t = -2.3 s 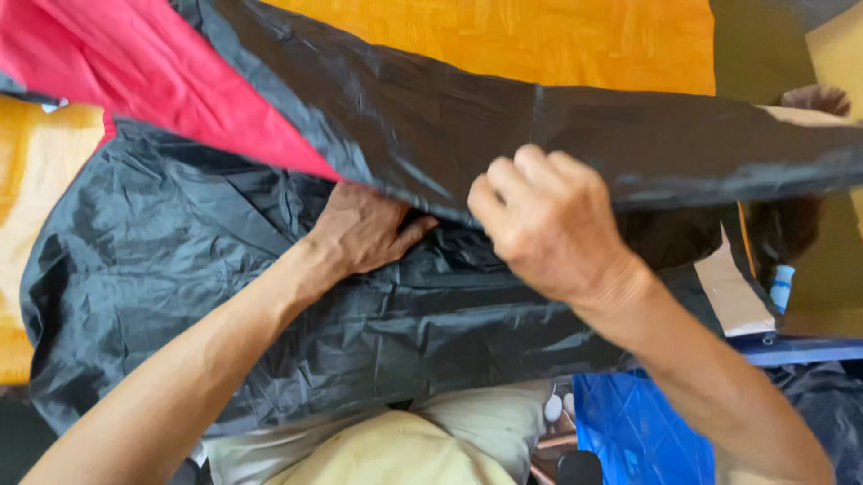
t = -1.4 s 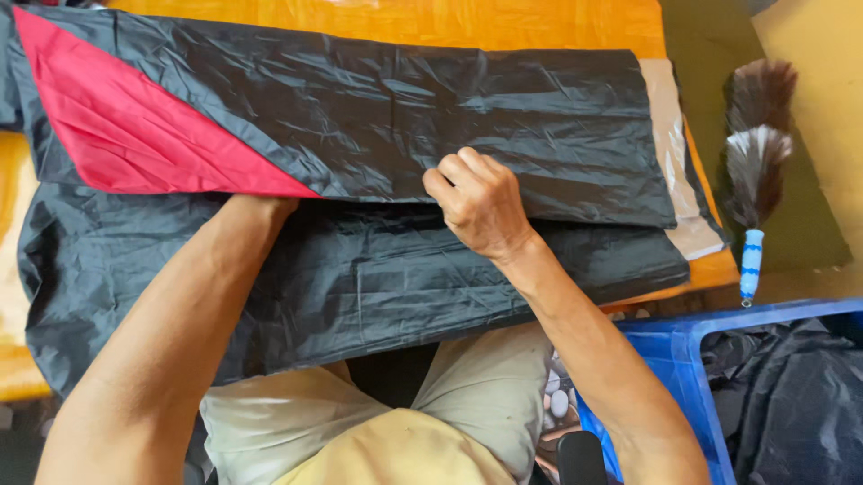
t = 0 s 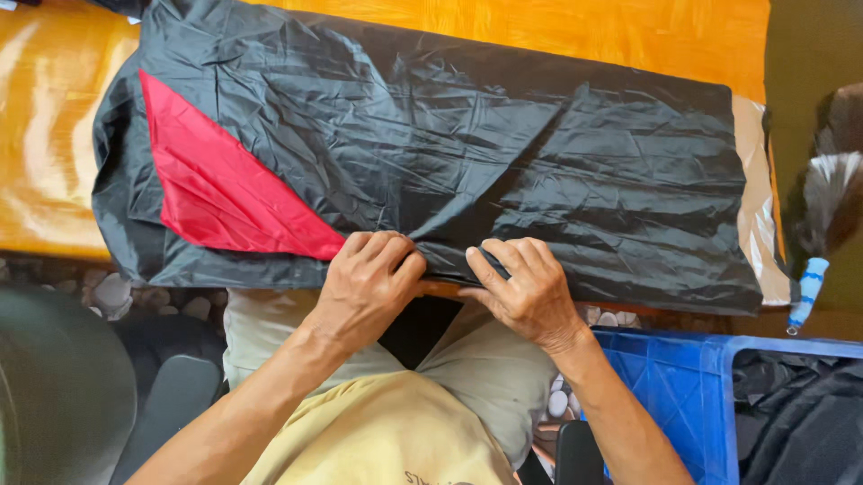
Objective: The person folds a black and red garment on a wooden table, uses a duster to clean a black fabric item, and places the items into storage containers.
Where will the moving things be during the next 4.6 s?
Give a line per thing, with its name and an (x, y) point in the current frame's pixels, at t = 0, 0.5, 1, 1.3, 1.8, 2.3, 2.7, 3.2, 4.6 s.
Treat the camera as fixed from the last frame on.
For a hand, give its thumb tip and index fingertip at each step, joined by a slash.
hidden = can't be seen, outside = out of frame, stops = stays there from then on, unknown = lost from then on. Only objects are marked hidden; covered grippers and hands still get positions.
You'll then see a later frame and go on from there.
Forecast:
black and red garment: (431, 168) (441, 144) (473, 112) stops
left hand: (435, 283)/(417, 270) (401, 285)/(420, 225) (414, 226)/(424, 174) (484, 128)/(472, 47) (452, 121)/(414, 40) (468, 100)/(452, 28) (474, 114)/(452, 22) (474, 125)/(452, 27) (467, 120)/(449, 22)
right hand: (460, 297)/(469, 259) (522, 271)/(504, 261) (516, 237)/(502, 214) (508, 93)/(537, 46) (457, 104)/(489, 58) (459, 118)/(491, 60) (477, 65)/(522, 16) (629, 69)/(652, 47) (693, 204)/(734, 185)

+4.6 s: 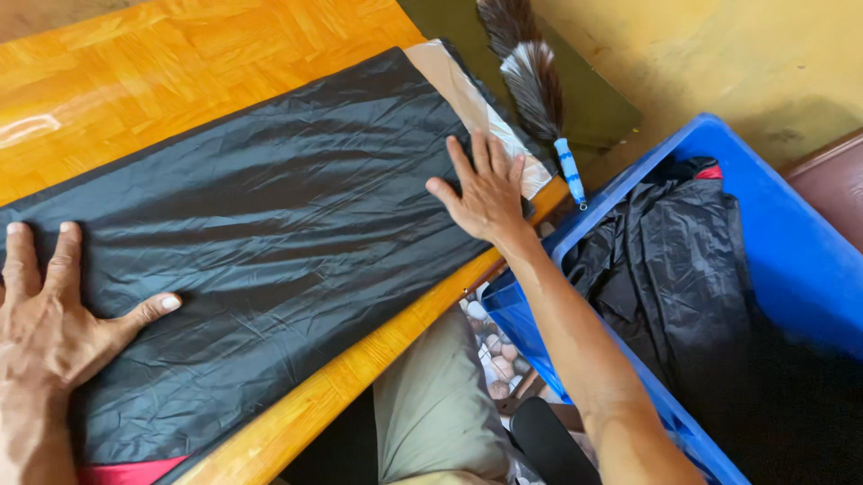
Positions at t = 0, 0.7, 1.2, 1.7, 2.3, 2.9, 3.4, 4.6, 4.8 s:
feather duster with blue handle: (535, 84) (535, 84) (535, 84) (535, 84) (535, 84) (535, 84) (535, 84) (445, 117) (371, 143)
left hand: (174, 306)/(67, 233) (181, 314)/(67, 242) (55, 282)/outside (21, 315)/outside (95, 338)/(1, 280) (180, 403)/(60, 340) (183, 401)/(64, 335) (177, 400)/(51, 342) (174, 399)/(55, 339)
right hand: (434, 190)/(452, 146) (312, 152)/(339, 90) (124, 248)/(129, 185) (131, 250)/(135, 184) (138, 276)/(134, 179) (175, 380)/(151, 281) (366, 227)/(374, 165) (515, 218)/(492, 177) (471, 280)/(437, 231)

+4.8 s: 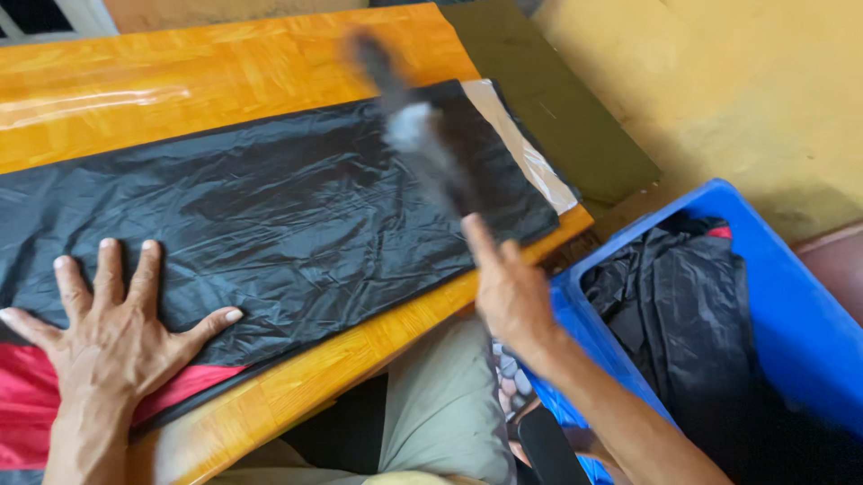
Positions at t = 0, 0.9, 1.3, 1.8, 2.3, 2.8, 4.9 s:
feather duster with blue handle: (426, 151) (188, 285) (108, 232) (190, 225) (171, 227) (83, 395) (568, 106)
left hand: (239, 313)/(154, 247) (226, 326)/(157, 259) (228, 331)/(141, 263) (155, 274)/(69, 238) (320, 227)/(305, 188) (318, 244)/(302, 196) unknown
right hand: (494, 273)/(473, 225) (339, 335)/(302, 301) (239, 310)/(190, 287) (312, 300)/(280, 271) (310, 310)/(282, 284) (308, 415)/(304, 414) (582, 213)/(584, 164)

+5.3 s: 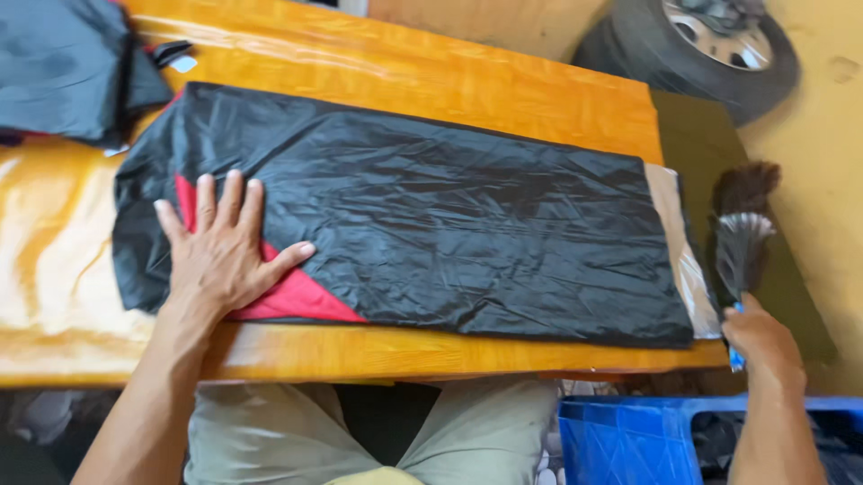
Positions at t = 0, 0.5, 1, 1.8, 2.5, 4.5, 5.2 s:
left hand: (311, 255)/(261, 187) (320, 249)/(264, 187) (152, 229)/(102, 210) (144, 292)/(125, 277) (281, 287)/(264, 236) (183, 248)/(120, 275) (439, 199)/(441, 146)
right hand: (736, 324)/(745, 303) (465, 286)/(480, 243) (458, 304)/(482, 244) (457, 307)/(483, 245) (452, 311)/(480, 243) (528, 324)/(522, 263) (499, 158)/(515, 140)

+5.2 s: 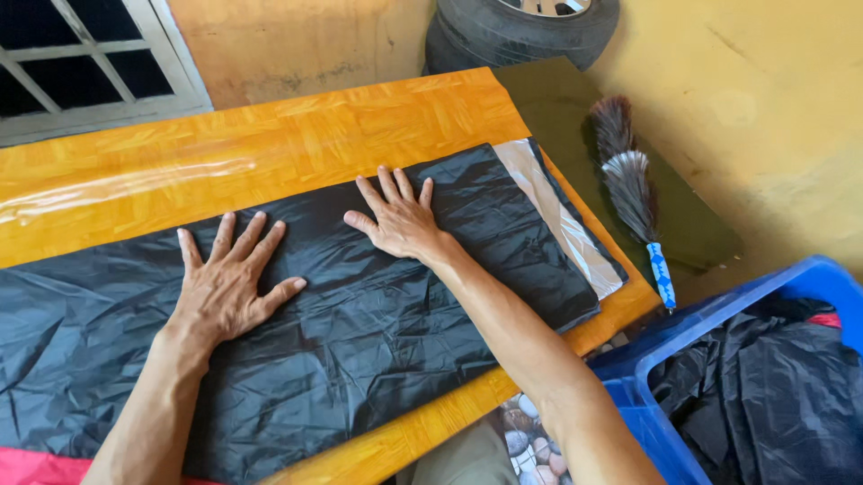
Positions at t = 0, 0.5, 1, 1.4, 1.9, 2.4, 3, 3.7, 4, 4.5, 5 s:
left hand: (303, 288)/(284, 231) (304, 289)/(285, 232) (304, 291)/(286, 232) (303, 291)/(285, 232) (305, 292)/(286, 233) (301, 292)/(282, 235) (301, 290)/(279, 235) (298, 263)/(242, 224) (228, 267)/(154, 242) (134, 279)/(35, 269) (82, 287)/outside
right hand: (346, 218)/(361, 186) (437, 176)/(462, 150) (297, 254)/(302, 190) (413, 185)/(436, 148) (278, 274)/(278, 200) (346, 221)/(368, 175) (435, 160)/(469, 142) (295, 243)/(308, 204) (293, 243)/(308, 205) (293, 240)/(309, 206) (287, 259)/(309, 203)

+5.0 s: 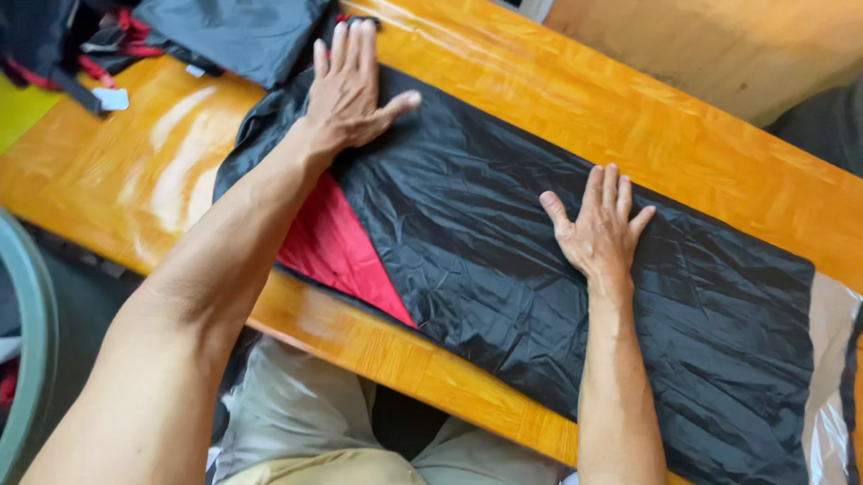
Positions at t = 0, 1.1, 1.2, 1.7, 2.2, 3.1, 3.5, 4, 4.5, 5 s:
left hand: (426, 110)/(374, 38) (343, 244)/(317, 191) (324, 236)/(285, 182) (219, 226)/(185, 211) (263, 191)/(242, 162) (479, 322)/(534, 249) (483, 340)/(519, 246) (477, 343)/(522, 251) (471, 340)/(516, 249) (486, 306)/(508, 234)
right hand: (548, 204)/(599, 175) (548, 203)/(601, 179) (549, 206)/(603, 178) (549, 205)/(603, 177) (552, 208)/(606, 179) (422, 325)/(500, 242) (605, 398)/(661, 339) (769, 418)/(822, 404) (561, 298)/(602, 248) (712, 333)/(761, 312)

